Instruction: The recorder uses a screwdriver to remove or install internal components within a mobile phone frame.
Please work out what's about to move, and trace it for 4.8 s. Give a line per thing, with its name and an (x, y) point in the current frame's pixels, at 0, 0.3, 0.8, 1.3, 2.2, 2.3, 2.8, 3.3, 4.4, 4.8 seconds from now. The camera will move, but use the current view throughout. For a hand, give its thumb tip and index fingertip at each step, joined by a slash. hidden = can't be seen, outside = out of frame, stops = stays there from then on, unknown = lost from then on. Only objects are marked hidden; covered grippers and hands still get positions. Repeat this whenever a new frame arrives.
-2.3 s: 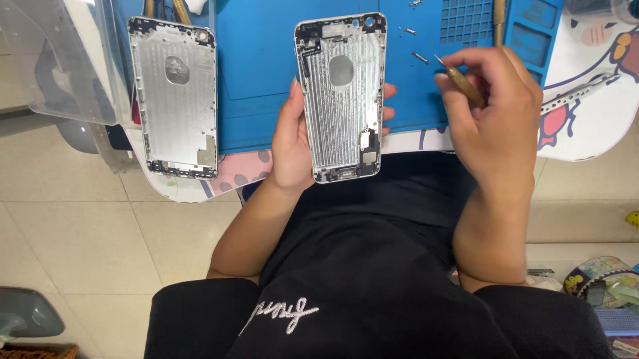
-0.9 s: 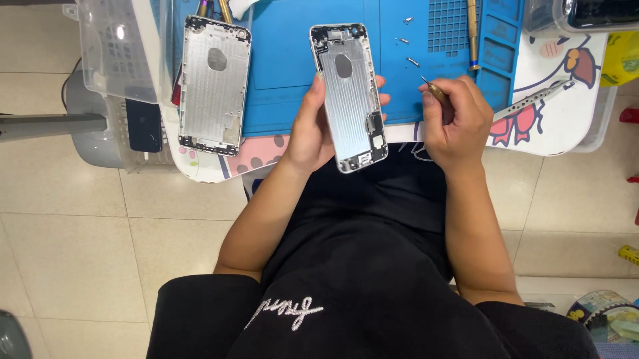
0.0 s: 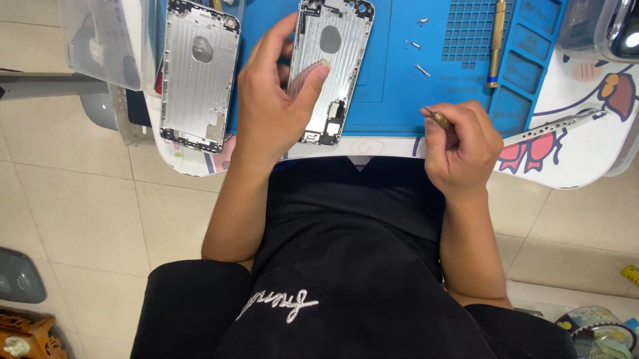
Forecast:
bare silver phone housing: (200, 77) (200, 77) (200, 77) (200, 77) (395, 133) (406, 137) (413, 143) (419, 141) stops
brass precision screwdriver: (441, 121) (434, 122) (430, 119) (430, 120) (489, 130) (488, 130) (452, 152) (409, 137) stops
left hand: (322, 66)/(300, 15) (323, 67)/(296, 14) (270, 99)/(236, 56) (235, 119)/(117, 60) (387, 164)/(404, 88) (397, 155)/(408, 88) (364, 97)/(403, 98) (370, 98)/(410, 124) (370, 100)/(408, 126) (372, 99)/(405, 122)
right hand: (429, 111)/(432, 108) (422, 114)/(426, 110) (419, 112)/(420, 114) (417, 111)/(418, 108) (472, 127)/(501, 95) (471, 128)/(497, 98) (446, 154)/(467, 141) (415, 147)/(423, 135) (414, 146)/(418, 137) (411, 146)/(412, 125)

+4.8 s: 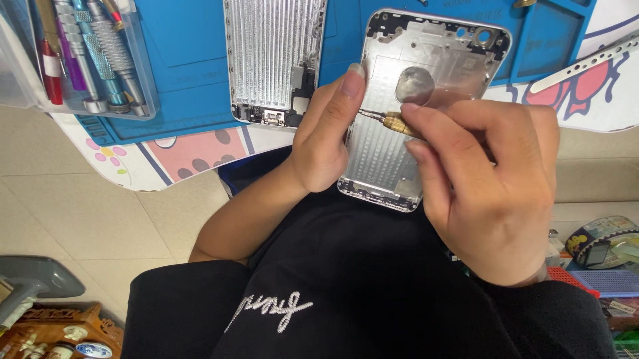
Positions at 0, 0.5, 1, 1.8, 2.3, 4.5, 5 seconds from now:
bare silver phone housing: (419, 111) (412, 105) (408, 105) (409, 104) (408, 104) (403, 123) (403, 125)
brass precision screwdriver: (403, 126) (381, 119) (376, 114) (390, 112) (387, 115) hidden hidden
left hand: (346, 79)/(400, 97) (336, 82)/(382, 83) (337, 70)/(395, 98) (341, 73)/(395, 86) (341, 80)/(391, 85) (373, 112)/(413, 72) (376, 114)/(415, 75)
right hand: (410, 140)/(409, 116) (402, 135)/(386, 111) (393, 122)/(383, 108) (398, 123)/(393, 100) (402, 131)/(393, 114) unknown

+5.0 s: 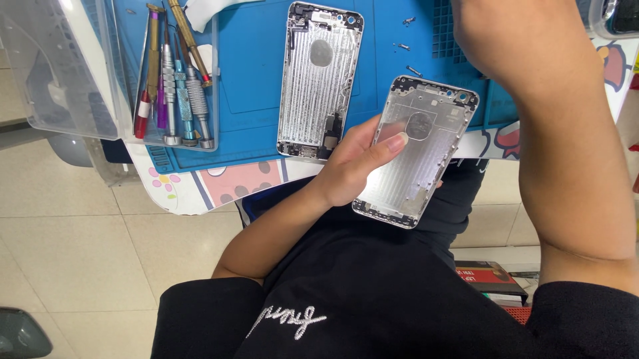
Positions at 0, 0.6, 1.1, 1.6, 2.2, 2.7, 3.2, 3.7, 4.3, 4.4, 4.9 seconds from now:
bare silver phone housing: (415, 152) (416, 148) (416, 150) (416, 151) (419, 140) stops
brass precision screwdriver: hidden hidden hidden hidden (453, 177) (412, 162) (413, 164) stops
left hand: (398, 142)/(422, 117) (395, 134)/(422, 116) (397, 138)/(424, 116) (392, 135)/(420, 123) (367, 111)/(413, 118) (365, 111)/(406, 117) stops

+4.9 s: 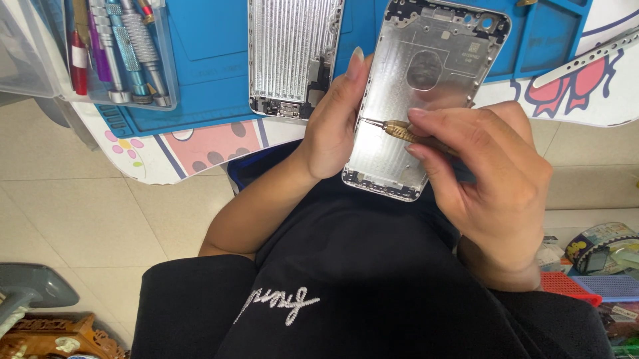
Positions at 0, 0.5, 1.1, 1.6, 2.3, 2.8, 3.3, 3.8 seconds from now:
brass precision screwdriver: (411, 136) (413, 137) (418, 137) (421, 136) (401, 132) (407, 134) (401, 133) (397, 130)
left hand: (348, 64)/(405, 68) (347, 61)/(408, 62) (348, 61)/(407, 66) (353, 62)/(406, 75) (341, 74)/(360, 43) (344, 72)/(366, 43) (350, 70)/(398, 61) (351, 66)/(405, 64)
right hand: (408, 141)/(417, 111) (408, 143)/(419, 113) (410, 141)/(421, 109) (414, 138)/(435, 88) (400, 140)/(399, 108) (397, 135)/(395, 102) stops

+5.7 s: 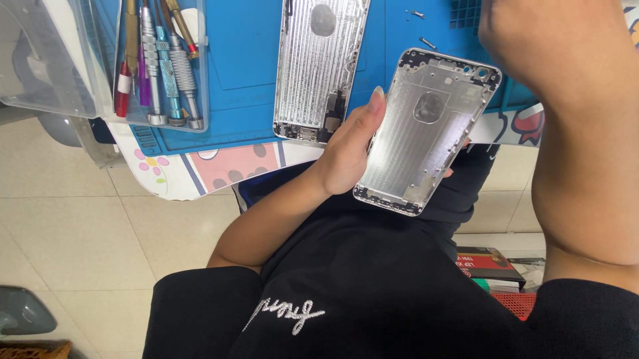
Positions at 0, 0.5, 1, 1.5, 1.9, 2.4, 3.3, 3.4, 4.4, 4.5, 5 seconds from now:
bare silver phone housing: (426, 132) (424, 133) (424, 125) (427, 126) (426, 126) (425, 125) (425, 125) (424, 125) (418, 124) stops
brass precision screwdriver: hidden hidden (418, 167) (410, 164) (409, 164) (410, 163) (412, 164) (410, 164) (398, 161) stops
left hand: (377, 93)/(442, 107) (375, 92)/(439, 102) (365, 93)/(413, 105) (364, 96)/(409, 110) (365, 95)/(411, 112) (365, 93)/(413, 112) (367, 94)/(415, 112) (366, 95)/(411, 111) (346, 98)/(386, 85) (347, 98)/(388, 86) (348, 103)/(379, 87)

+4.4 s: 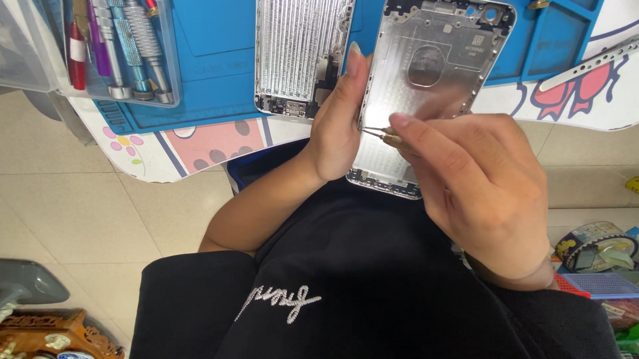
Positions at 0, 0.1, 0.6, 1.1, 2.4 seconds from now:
left hand: (342, 67)/(391, 50) (344, 67)/(394, 51) (345, 73)/(383, 52) (352, 64)/(413, 61) (350, 65)/(407, 63)
right hand: (404, 151)/(396, 117) (403, 151)/(400, 108) (399, 148)/(397, 117) (407, 144)/(401, 107) (409, 146)/(409, 121)

